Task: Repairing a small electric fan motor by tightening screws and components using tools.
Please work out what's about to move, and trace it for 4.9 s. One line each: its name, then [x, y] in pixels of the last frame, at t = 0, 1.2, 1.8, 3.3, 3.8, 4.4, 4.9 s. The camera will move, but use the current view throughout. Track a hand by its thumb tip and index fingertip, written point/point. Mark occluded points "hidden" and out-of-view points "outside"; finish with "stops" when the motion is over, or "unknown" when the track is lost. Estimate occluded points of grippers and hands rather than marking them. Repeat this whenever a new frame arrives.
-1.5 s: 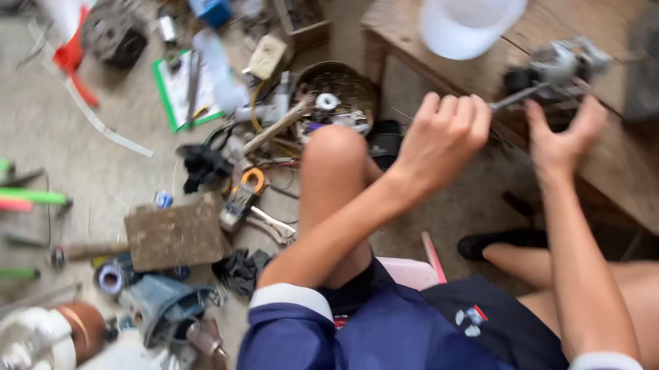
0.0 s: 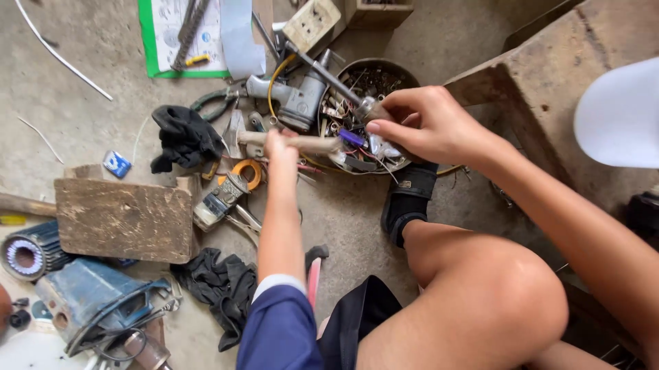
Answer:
wooden-handled hammer: [304, 143] outside [612, 144] [605, 188] [615, 196] [636, 220] outside
wooden-handled screwdriver: [355, 100] outside outside outside outside outside outside
left hand: [276, 128]/[275, 131] outside outside/[641, 237] outside/[653, 291] outside outside outside
right hand: [373, 126]/[383, 123] outside outside outside outside outside outside

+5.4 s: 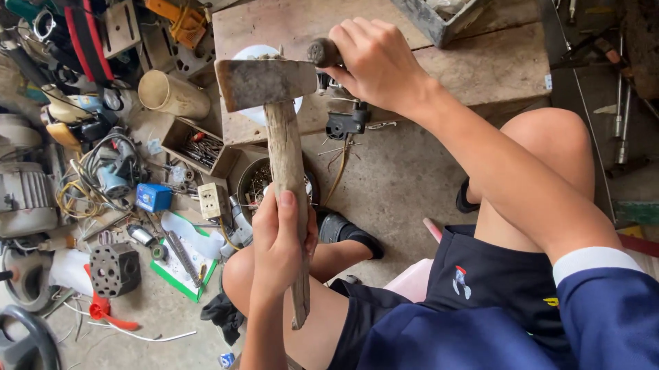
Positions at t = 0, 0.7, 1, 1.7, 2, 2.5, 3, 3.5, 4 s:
wooden-handled hammer: [284, 149] [275, 178] [269, 180] [279, 220] [283, 205] [267, 205] [281, 201] [305, 193] [359, 190]
wooden-handled screwdriver: [325, 56] [353, 92] [348, 94] [324, 117] [317, 128] [308, 120] [306, 114] [358, 68] [352, 110]
left hand: [285, 191]/[304, 204] [283, 208]/[300, 212] [280, 211]/[298, 214] [283, 254]/[300, 253] [287, 236]/[299, 253] [280, 242]/[298, 247] [290, 230]/[305, 242] [311, 216]/[321, 226] [360, 191]/[366, 210]
right hand: [326, 71]/[339, 47] [341, 112]/[359, 100] [340, 113]/[359, 101] [319, 132]/[316, 109] [319, 141]/[312, 119] [309, 136]/[311, 114] [311, 131]/[308, 109] [353, 69]/[357, 56] [351, 123]/[356, 96]

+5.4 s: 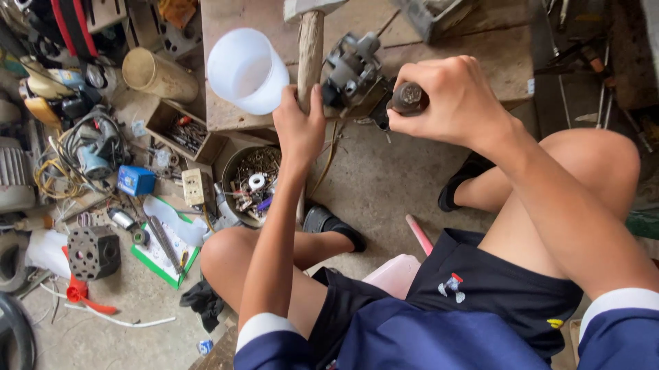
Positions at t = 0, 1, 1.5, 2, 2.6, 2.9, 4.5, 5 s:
wooden-handled hammer: [308, 82] [309, 85] [309, 85] [309, 85] [309, 85] [309, 85] [295, 95] [302, 103]
wooden-handled screwdriver: [408, 100] [420, 103] [381, 109] [383, 136] [379, 122] [381, 95] hidden hidden
small electric fan motor: [353, 70] [353, 70] [345, 69] [343, 73] stops
left hand: [315, 88]/[305, 94] [406, 122]/[435, 72] [397, 118]/[377, 96] [394, 149]/[409, 112] [405, 130]/[396, 111] [392, 98]/[394, 78] [286, 106]/[274, 112] [305, 110]/[294, 120]
right hand: [390, 111]/[403, 95] [393, 114]/[404, 94] [399, 122]/[386, 80] [398, 121]/[388, 83] [402, 145]/[385, 83] [393, 152]/[389, 78] unknown

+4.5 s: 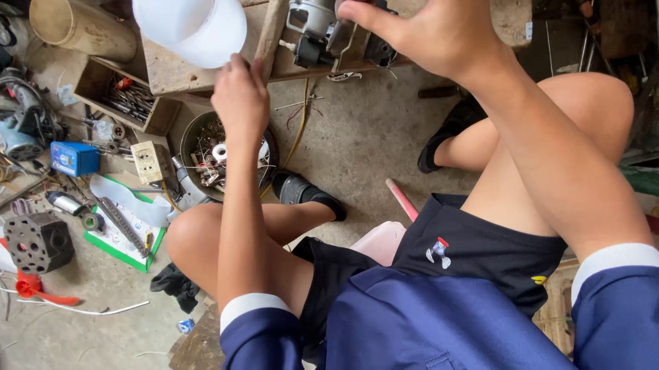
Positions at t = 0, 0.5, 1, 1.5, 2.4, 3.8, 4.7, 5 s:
wooden-handled hammer: [268, 43] [276, 53] [283, 50] [284, 14] [274, 14] [252, 22] [171, 2] [223, 31]
wooden-handled screwdriver: hidden hidden hidden outside [377, 36] [377, 46] outside outside
left hand: [256, 58]/[241, 67] [281, 62]/[268, 76] [287, 56]/[272, 67] [285, 40]/[275, 55] [280, 30]/[265, 43] [340, 85]/[327, 58] [266, 73]/[252, 68] [245, 78]/[272, 104]

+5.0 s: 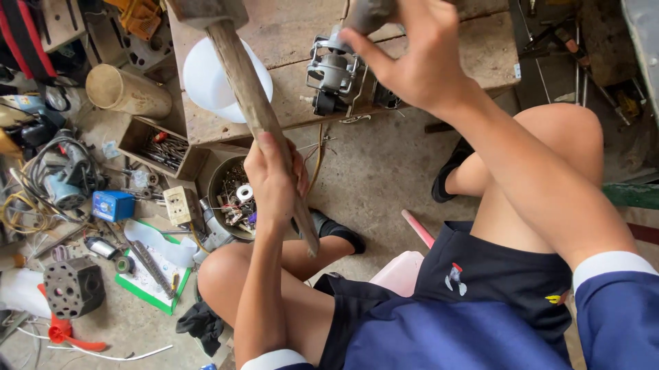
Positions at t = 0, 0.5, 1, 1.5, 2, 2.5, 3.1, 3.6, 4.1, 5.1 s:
wooden-handled hammer: [250, 101] [230, 109] [275, 145] [309, 166] [286, 171] [295, 164] [297, 141] [253, 124] [236, 139] [275, 164]
wooden-handled screwdriver: [364, 17] [331, 36] [323, 66] [343, 67] [326, 65] [336, 63] [361, 26] hidden hidden hidden
left hand: [267, 133]/[289, 152] [255, 183]/[292, 185] [283, 205]/[307, 192] [313, 212]/[326, 206] [299, 222]/[316, 217] [302, 209]/[318, 206] [298, 160]/[318, 181] [263, 144]/[292, 162] [258, 158]/[284, 172] [279, 230]/[304, 235]
right hand: [351, 35]/[367, 5] [321, 52]/[335, 17] [332, 75]/[335, 46] [328, 73]/[327, 42] [326, 79]/[324, 44] [328, 75]/[334, 41] [341, 48]/[357, 10] unknown

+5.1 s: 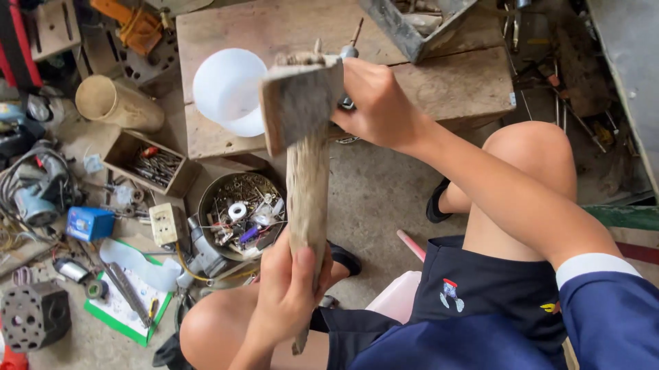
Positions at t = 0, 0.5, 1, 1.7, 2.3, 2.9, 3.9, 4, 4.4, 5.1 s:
wooden-handled hammer: [308, 175] [293, 166] [239, 182] [227, 247] [225, 250] [220, 247] stops
wooden-handled screwdriver: hidden [324, 78] [263, 130] [237, 211] [280, 208] hidden [264, 216] [264, 216] [264, 216] hidden
small electric fan motor: [348, 82] [348, 82] [348, 82] [348, 82] [348, 82] [348, 82] [348, 82] [348, 82] [348, 82] [351, 95]
translucent white plastic cup: [232, 91] [232, 91] [232, 91] [232, 91] [232, 91] [232, 91] [132, 172] [133, 180] [164, 208] [181, 212]
left hand: [304, 242]/[323, 249] [295, 239]/[316, 241] [266, 204]/[276, 209] [238, 243]/[236, 250] [236, 250]/[226, 256] [255, 168]/[250, 167] [172, 188]/[166, 192] [173, 195]/[169, 199] [183, 208]/[171, 203] [347, 94]/[326, 75]
right hand: [318, 106]/[325, 78] [313, 103]/[318, 70] [259, 146]/[267, 122] [240, 221]/[238, 208] [290, 212]/[291, 196] [294, 154]/[295, 145] [208, 183]/[185, 150] [201, 198]/[171, 171] [211, 199]/[187, 184] [351, 106]/[358, 64]

